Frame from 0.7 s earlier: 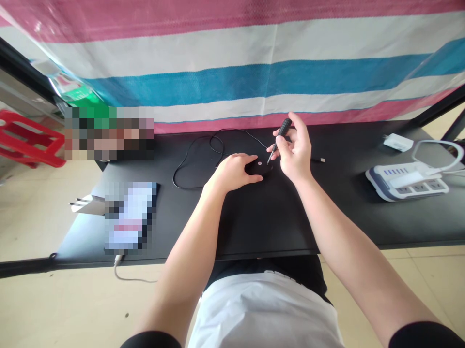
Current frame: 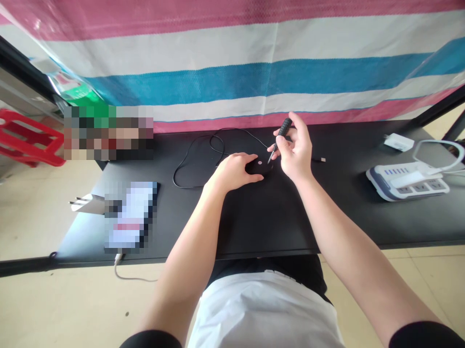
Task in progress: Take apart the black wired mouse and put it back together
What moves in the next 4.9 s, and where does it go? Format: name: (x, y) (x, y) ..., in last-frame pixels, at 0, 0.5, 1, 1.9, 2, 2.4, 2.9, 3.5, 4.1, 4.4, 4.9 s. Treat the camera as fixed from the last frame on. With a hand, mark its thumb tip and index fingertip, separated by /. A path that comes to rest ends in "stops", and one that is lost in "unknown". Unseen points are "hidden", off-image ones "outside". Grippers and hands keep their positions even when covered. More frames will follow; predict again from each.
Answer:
right hand: (277, 138)/(286, 111) (271, 143)/(278, 119) (270, 143)/(283, 121) (276, 140)/(284, 120) (277, 139)/(282, 120) (280, 137)/(282, 121) (284, 136)/(282, 119) (278, 137)/(283, 122) (279, 137)/(284, 123) (279, 137)/(281, 122) (277, 137)/(285, 124)

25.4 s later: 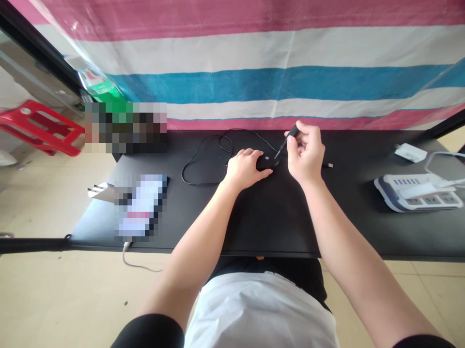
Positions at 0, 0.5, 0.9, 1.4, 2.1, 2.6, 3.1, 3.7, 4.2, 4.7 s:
black-handled screwdriver: (288, 140) (292, 143) (308, 138) (309, 141) (296, 151) (290, 143) stops
left hand: (269, 171)/(262, 154) (269, 172)/(263, 154) (269, 172)/(264, 154) (266, 173)/(266, 151) (267, 175)/(269, 153) (262, 169)/(270, 153) (260, 167)/(265, 152) (260, 169)/(255, 159) (259, 158)/(252, 150) (259, 161)/(258, 153)
right hand: (291, 139)/(294, 126) (288, 138)/(303, 129) (314, 127)/(325, 125) (305, 141)/(317, 142) (296, 155)/(301, 150) (276, 151)/(279, 155) (268, 162)/(266, 150) (270, 169)/(264, 154) (259, 175)/(259, 151) (265, 165)/(267, 145)

